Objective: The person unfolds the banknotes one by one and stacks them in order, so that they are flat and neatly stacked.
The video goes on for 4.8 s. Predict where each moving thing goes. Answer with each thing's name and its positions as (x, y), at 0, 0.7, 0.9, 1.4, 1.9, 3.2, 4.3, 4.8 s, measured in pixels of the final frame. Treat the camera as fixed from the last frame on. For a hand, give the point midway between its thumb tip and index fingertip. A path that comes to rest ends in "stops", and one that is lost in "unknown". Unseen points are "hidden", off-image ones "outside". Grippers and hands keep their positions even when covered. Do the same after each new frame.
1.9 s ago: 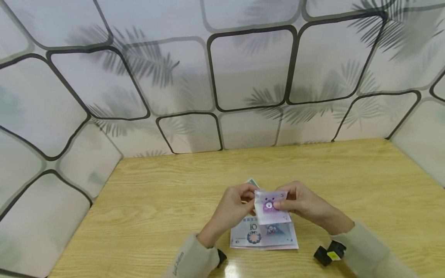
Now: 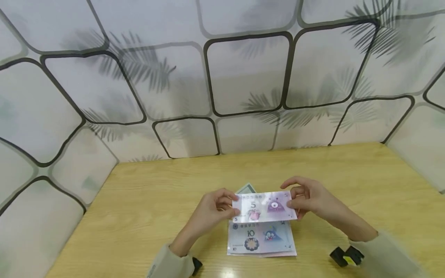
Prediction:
purple 5 banknote: (264, 207) (262, 225) (262, 230) (262, 235) (262, 237) (262, 227) stops
left hand: (239, 206) (240, 224) (240, 229) (240, 233) (239, 236) (233, 219) (233, 198) (237, 197)
right hand: (283, 196) (280, 213) (280, 218) (280, 223) (278, 223) (279, 214) (272, 184) (264, 189)

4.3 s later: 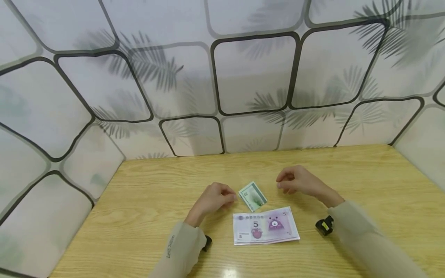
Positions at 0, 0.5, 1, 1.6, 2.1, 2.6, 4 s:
green 2 banknote: (252, 196) (252, 196) (254, 194) (259, 188) (262, 189) (257, 184) (261, 199)
left hand: (237, 196) (241, 196) (243, 190) (246, 188) (245, 197) (239, 188) (236, 197)
right hand: (276, 184) (268, 188) (268, 185) (264, 179) (266, 177) (272, 177) (282, 197)

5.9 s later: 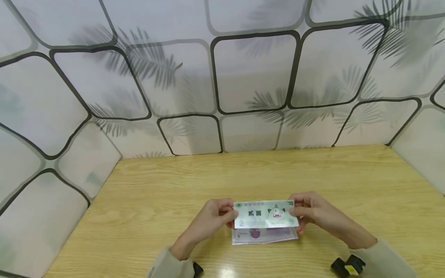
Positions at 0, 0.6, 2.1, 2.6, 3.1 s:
green 2 banknote: (266, 214) (264, 210) (264, 223) stops
left hand: (239, 214) (235, 206) (241, 227) (235, 220) (236, 222)
right hand: (287, 212) (286, 202) (283, 211) stops

